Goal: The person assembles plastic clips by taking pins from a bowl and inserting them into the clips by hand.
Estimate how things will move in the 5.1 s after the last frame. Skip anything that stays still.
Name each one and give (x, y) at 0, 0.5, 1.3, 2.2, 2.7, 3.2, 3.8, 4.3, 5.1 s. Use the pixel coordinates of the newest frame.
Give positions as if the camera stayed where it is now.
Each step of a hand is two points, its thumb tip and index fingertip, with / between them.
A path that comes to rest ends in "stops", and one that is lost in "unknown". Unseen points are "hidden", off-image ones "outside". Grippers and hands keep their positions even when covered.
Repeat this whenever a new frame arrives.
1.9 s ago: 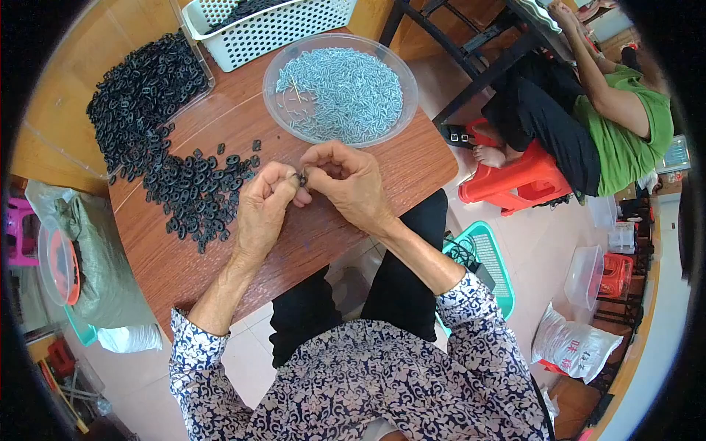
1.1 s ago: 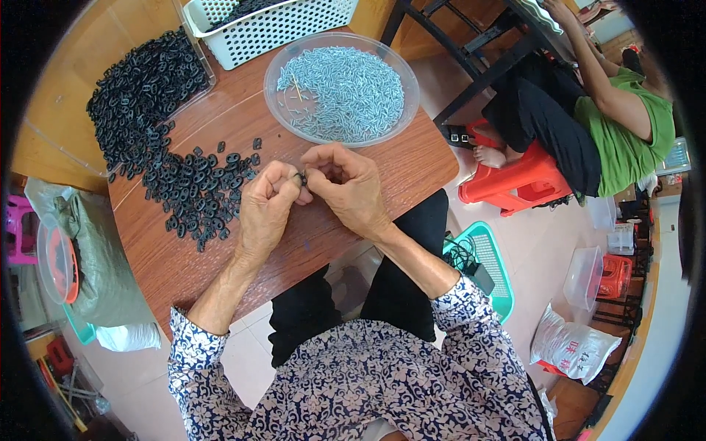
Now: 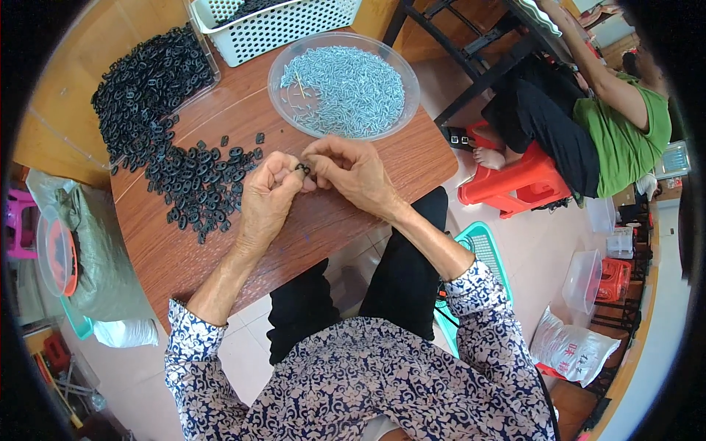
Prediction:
black oval plastic clip cover: (236, 152) (236, 152) (240, 139) (295, 159) (296, 160) (292, 155) (287, 155) (292, 154) (300, 156)
left hand: (298, 175)/(300, 177) (298, 167)/(303, 172) (238, 147)/(240, 134) (288, 163)/(299, 162) (290, 166)/(297, 156) (288, 161)/(292, 150) (278, 154)/(287, 150) (283, 156)/(286, 152) (289, 158)/(290, 158)
right hand: (312, 159)/(308, 166) (307, 164)/(307, 169) (308, 167)/(305, 170) (316, 160)/(305, 153) (313, 158)/(305, 154) (311, 158)/(303, 155) (312, 163)/(303, 154) (307, 168)/(301, 152) (307, 171)/(298, 149)

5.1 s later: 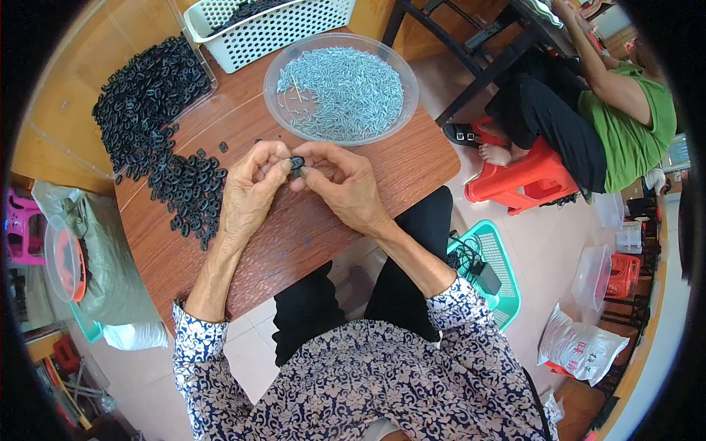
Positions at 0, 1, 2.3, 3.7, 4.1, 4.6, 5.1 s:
left hand: (286, 164)/(287, 164) (283, 161)/(285, 186) (289, 167)/(285, 191) (202, 158)/(205, 157) (206, 137)/(214, 133) (230, 162)/(224, 162) (258, 149)/(256, 143)
right hand: (304, 176)/(294, 155) (296, 187)/(290, 159) (296, 189)/(296, 171) (321, 175)/(317, 161) (328, 165)/(318, 157) (323, 169)/(318, 164) (323, 170)/(315, 162)

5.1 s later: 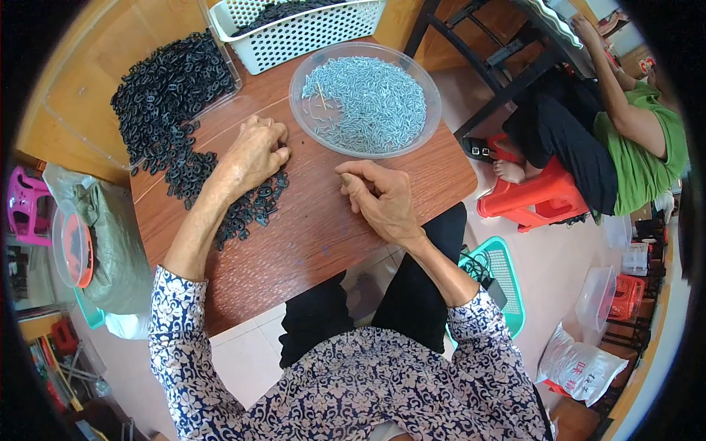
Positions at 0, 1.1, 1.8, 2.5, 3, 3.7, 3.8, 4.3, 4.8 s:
left hand: (281, 154)/(279, 148) (317, 189)/(321, 171) (319, 186)/(326, 186) stops
right hand: (346, 180)/(338, 171) (336, 177)/(332, 177) (331, 181)/(331, 183) (318, 111)/(321, 110) (335, 107)/(336, 107) (320, 98)/(320, 96) (320, 98)/(319, 96) (319, 114)/(318, 110) (321, 110)/(321, 109)

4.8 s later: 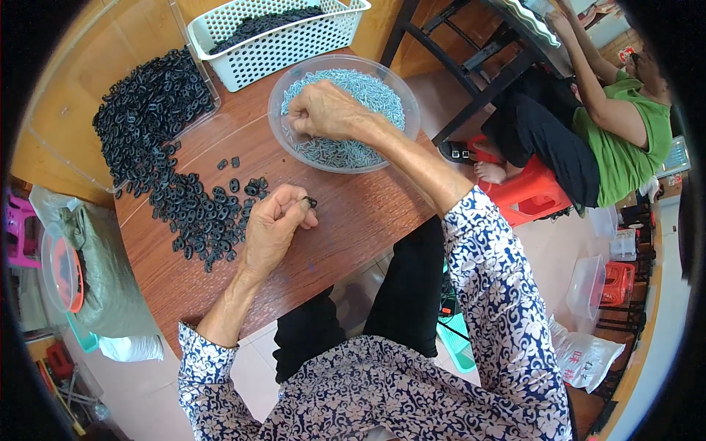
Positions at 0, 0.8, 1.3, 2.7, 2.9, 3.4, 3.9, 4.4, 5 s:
small metal pin: hidden (291, 133) (313, 200) (313, 198) (313, 198) hidden hidden hidden hidden
left hand: (305, 202)/(309, 206) (299, 200)/(305, 201) (300, 200)/(308, 205) (306, 200)/(310, 204) (305, 201)/(309, 204) (305, 201)/(309, 205) (305, 205)/(307, 206) (304, 207)/(309, 206) (278, 191)/(284, 192)
right hand: (300, 125)/(300, 124) (303, 132)/(300, 130) (321, 202)/(317, 200) (318, 193)/(315, 189) (317, 193)/(313, 189) (316, 195)/(311, 193) stops

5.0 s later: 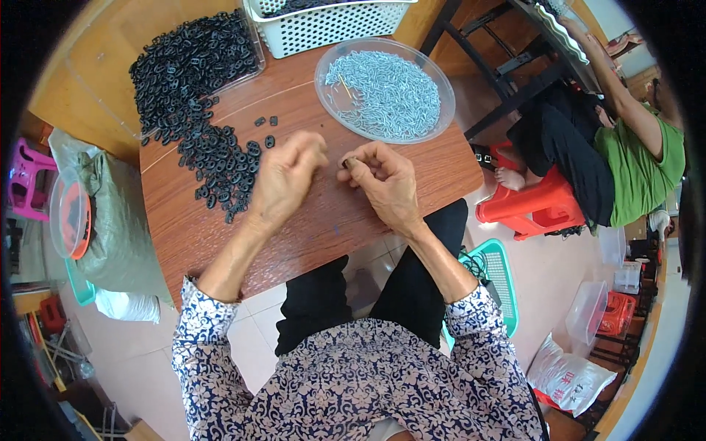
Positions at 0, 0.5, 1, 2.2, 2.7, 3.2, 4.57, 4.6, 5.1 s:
black oval plastic clip cover: (269, 141) (269, 141) (286, 130) (347, 154) (351, 152) (361, 151) (353, 158) stops
left hand: (315, 150)/(319, 153) (266, 141)/(264, 138) (274, 136)/(286, 123) (327, 155)/(334, 151) (333, 153)/(341, 151) (337, 141)/(341, 146) (332, 155)/(333, 174) stops
right hand: (349, 162)/(346, 163) (348, 170)/(344, 166) (351, 166)/(345, 160) (350, 165)/(340, 155) (350, 167)/(346, 147) (350, 167)/(348, 143) (337, 179)/(337, 148) (337, 179)/(338, 148) (338, 179)/(341, 153)

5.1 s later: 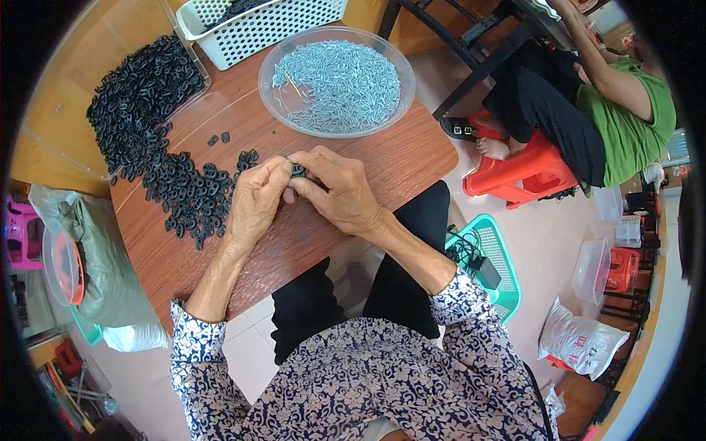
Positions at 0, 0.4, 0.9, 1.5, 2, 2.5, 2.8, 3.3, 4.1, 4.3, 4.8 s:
small black plastic clip base: (298, 173) (301, 173) (293, 170) (296, 168) (298, 164) (291, 168) (288, 169) (292, 160) (287, 169) (293, 170) (298, 166)
left hand: (286, 165)/(290, 186) (288, 167)/(294, 193) (281, 163)/(286, 183) (286, 164)/(290, 180) (284, 159)/(295, 181) (278, 158)/(291, 179) (276, 156)/(286, 182) (270, 148)/(284, 182) (274, 153)/(289, 182) (281, 156)/(292, 178) (281, 160)/(288, 180)
right hand: (294, 186)/(291, 160) (295, 184)/(293, 167) (292, 186)/(288, 158) (295, 179)/(289, 155) (307, 163)/(295, 155) (295, 177)/(287, 165) (295, 176)/(287, 171) (300, 163)/(293, 166) (298, 171)/(290, 170) (301, 170)/(289, 161) (294, 182)/(287, 157)

